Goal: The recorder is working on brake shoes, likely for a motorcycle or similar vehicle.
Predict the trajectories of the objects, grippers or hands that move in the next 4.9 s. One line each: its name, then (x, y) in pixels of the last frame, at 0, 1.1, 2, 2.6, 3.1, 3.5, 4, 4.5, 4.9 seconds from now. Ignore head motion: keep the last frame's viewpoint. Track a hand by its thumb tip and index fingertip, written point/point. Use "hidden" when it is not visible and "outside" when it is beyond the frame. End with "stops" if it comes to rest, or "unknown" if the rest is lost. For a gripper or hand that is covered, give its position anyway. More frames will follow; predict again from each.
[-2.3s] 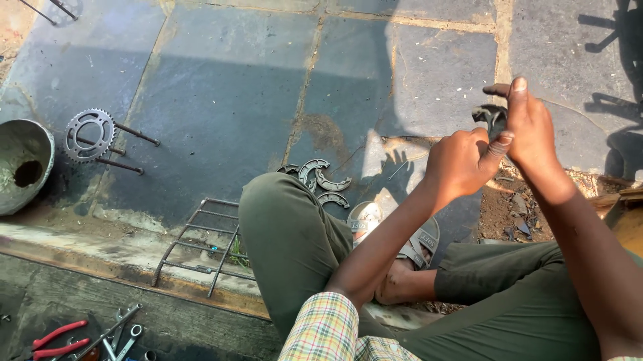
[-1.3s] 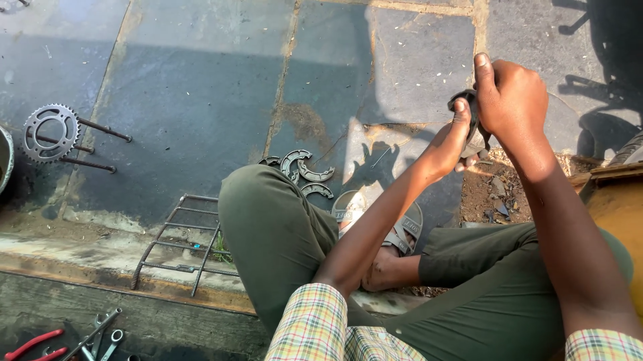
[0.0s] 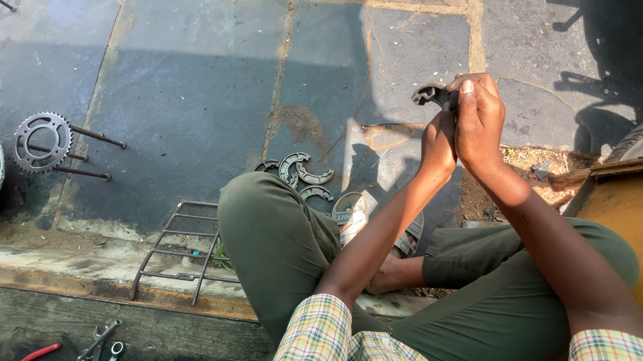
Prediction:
curved metal brake shoe: (442, 102) (447, 105) (452, 99) (463, 106) (454, 108) (462, 99) (496, 101) (478, 95) (482, 97)
folded piece of sandpaper: hidden hidden hidden hidden (469, 145) (491, 140) (522, 132) (518, 136) (514, 139)
left hand: (448, 107)/(465, 116) (456, 115)/(466, 136) (460, 114)/(479, 124) (470, 117)/(486, 131) (457, 113)/(475, 121) (455, 99)/(470, 117) (493, 112)/(500, 136) (480, 105)/(501, 122) (482, 110)/(491, 135)
right hand: (467, 83)/(449, 91) (461, 88)/(465, 109) (470, 91)/(475, 113) (491, 75)/(491, 103) (481, 78)/(484, 102) (485, 88)/(483, 110) (556, 61)/(557, 92) (499, 80)/(508, 113) (518, 75)/(518, 85)

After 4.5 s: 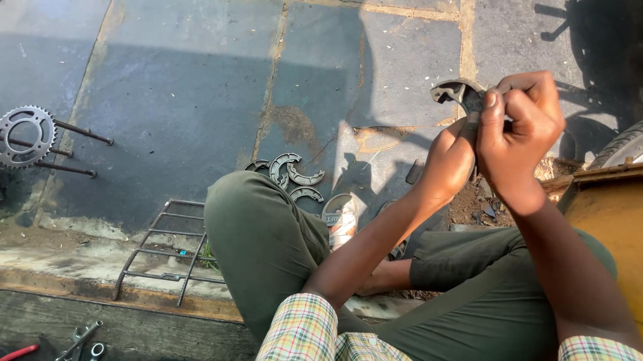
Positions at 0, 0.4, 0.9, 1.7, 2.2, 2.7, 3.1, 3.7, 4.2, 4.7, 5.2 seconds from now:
curved metal brake shoe: (471, 103) (476, 106) (485, 113) (446, 106) (460, 109) (464, 112) (461, 112) (447, 102) (451, 100) (446, 99) (456, 105)
folded piece of sandpaper: (509, 145) (505, 148) (500, 151) (459, 149) (477, 131) (481, 122) (470, 133) hidden hidden hidden (452, 156)
left hand: (473, 113)/(493, 131) (475, 119)/(482, 143) (484, 124)/(485, 147) (452, 121)/(466, 134) (457, 111)/(463, 135) (463, 116)/(467, 144) (461, 120)/(462, 142) (453, 111)/(463, 131) (458, 109)/(469, 129) (452, 115)/(470, 122) (459, 116)/(466, 134)
right hand: (492, 90)/(500, 122) (511, 85)/(511, 96) (518, 67)/(520, 103) (466, 81)/(469, 108) (486, 67)/(488, 89) (493, 66)/(491, 90) (474, 72)/(476, 93) (466, 92)/(465, 106) (472, 86)/(471, 103) (458, 87)/(469, 108) (465, 90)/(475, 108)

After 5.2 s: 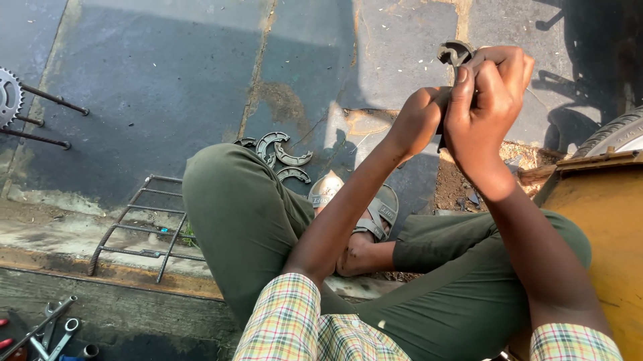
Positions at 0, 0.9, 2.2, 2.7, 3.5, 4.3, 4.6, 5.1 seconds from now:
curved metal brake shoe: (449, 85) (471, 116) (491, 142) (488, 136) (482, 128) (487, 121) (485, 131) (447, 103)
folded piece of sandpaper: (443, 135) (490, 118) (527, 110) (519, 105) (497, 87) (508, 101) (510, 107) (458, 134)
left hand: (451, 96)/(457, 116) (467, 112)/(445, 133) (479, 136)/(439, 145) (478, 130)/(444, 146) (487, 130)/(460, 147) (483, 126)/(465, 149) (480, 133)/(455, 155) (450, 114)/(449, 137)
right hand: (460, 66)/(469, 86) (510, 40)/(516, 70) (556, 32)/(493, 90) (525, 29)/(473, 94) (525, 64)/(489, 67) (529, 48)/(512, 62) (523, 47)/(498, 76) (464, 65)/(455, 90)

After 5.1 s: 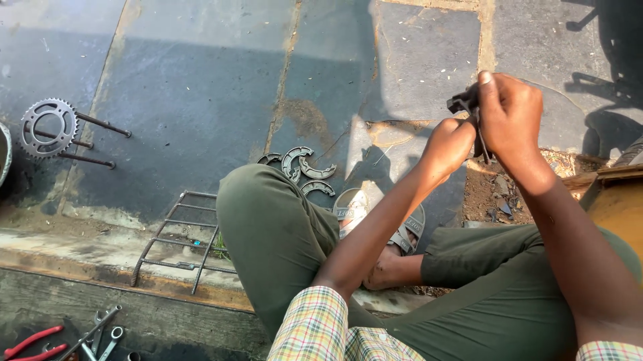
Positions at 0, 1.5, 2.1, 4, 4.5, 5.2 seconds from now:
curved metal brake shoe: (471, 110) (487, 92) (474, 84) hidden hidden (393, 87)
folded piece of sandpaper: (483, 142) (511, 105) (508, 73) hidden hidden (475, 77)
left hand: (474, 121)/(474, 144) (500, 117)/(501, 118) (482, 110)/(481, 108) (333, 152)/(333, 147) (342, 159)/(343, 147) (381, 84)/(373, 88)
right hand: (486, 73)/(478, 98) (536, 47)/(506, 65) (502, 73)/(482, 74) unknown

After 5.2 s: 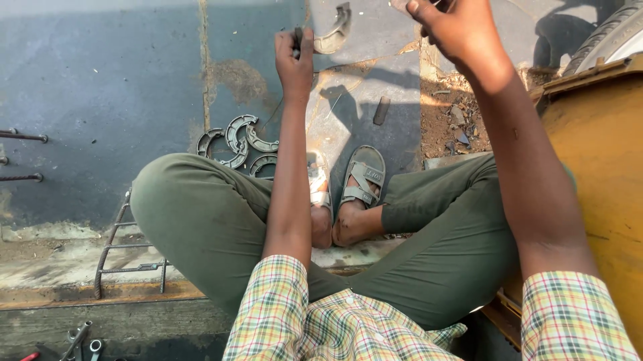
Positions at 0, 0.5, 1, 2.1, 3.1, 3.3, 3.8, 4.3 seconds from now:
curved metal brake shoe: (328, 36) (304, 58) (325, 41) (352, 17) (372, 35) (366, 27) (345, 21) (415, 93)
folded piece of sandpaper: (402, 5) (349, 52) (339, 37) hidden hidden hidden (377, 32) (455, 25)
left hand: (313, 35)/(307, 42) (237, 47)/(265, 51) (289, 18)/(310, 31) outside/(341, 9) (343, 1)/(360, 22) outside/(355, 22) outside/(341, 16) (415, 62)/(415, 78)
right hand: (414, 5)/(419, 7) (358, 48)/(368, 45) (344, 70)/(342, 35) (373, 54)/(363, 24) (370, 67)/(379, 67) (377, 60)/(378, 45) (377, 82)/(368, 31) (458, 62)/(437, 45)

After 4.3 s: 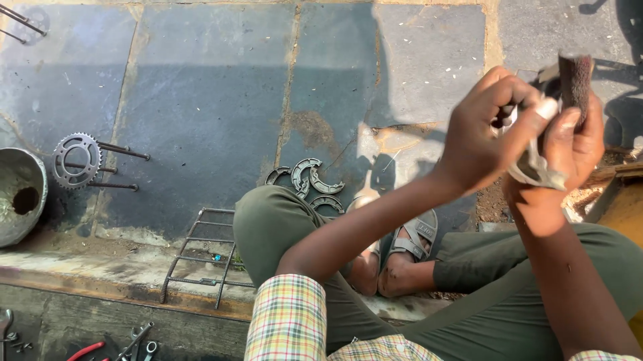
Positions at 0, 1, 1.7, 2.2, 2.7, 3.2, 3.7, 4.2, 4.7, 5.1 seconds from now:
curved metal brake shoe: (524, 140) (500, 129) (493, 107) (491, 99) (491, 92) (496, 112) (495, 107) (497, 104) (490, 103) (486, 99)
folded piece of sandpaper: (575, 85) (508, 92) (492, 96) (501, 114) (510, 131) (504, 144) (499, 132) (491, 126) (483, 119) (484, 116)
left hand: (536, 114)/(527, 127) (497, 93)/(510, 101) (480, 87)/(491, 86) (501, 65)/(505, 67) (516, 79)/(506, 66) (518, 104)/(516, 97) (506, 81)/(512, 86) (528, 98)/(516, 86) (476, 56)/(522, 69) (497, 67)/(503, 91)
right hand: (576, 118)/(551, 100) (523, 119)/(514, 99) (503, 122)/(492, 103) (502, 119)/(498, 97) (516, 121)/(518, 119) (509, 130)/(511, 107) (501, 117)/(506, 72) (518, 107)/(506, 95) (503, 124)/(493, 148) (498, 128)/(491, 150)

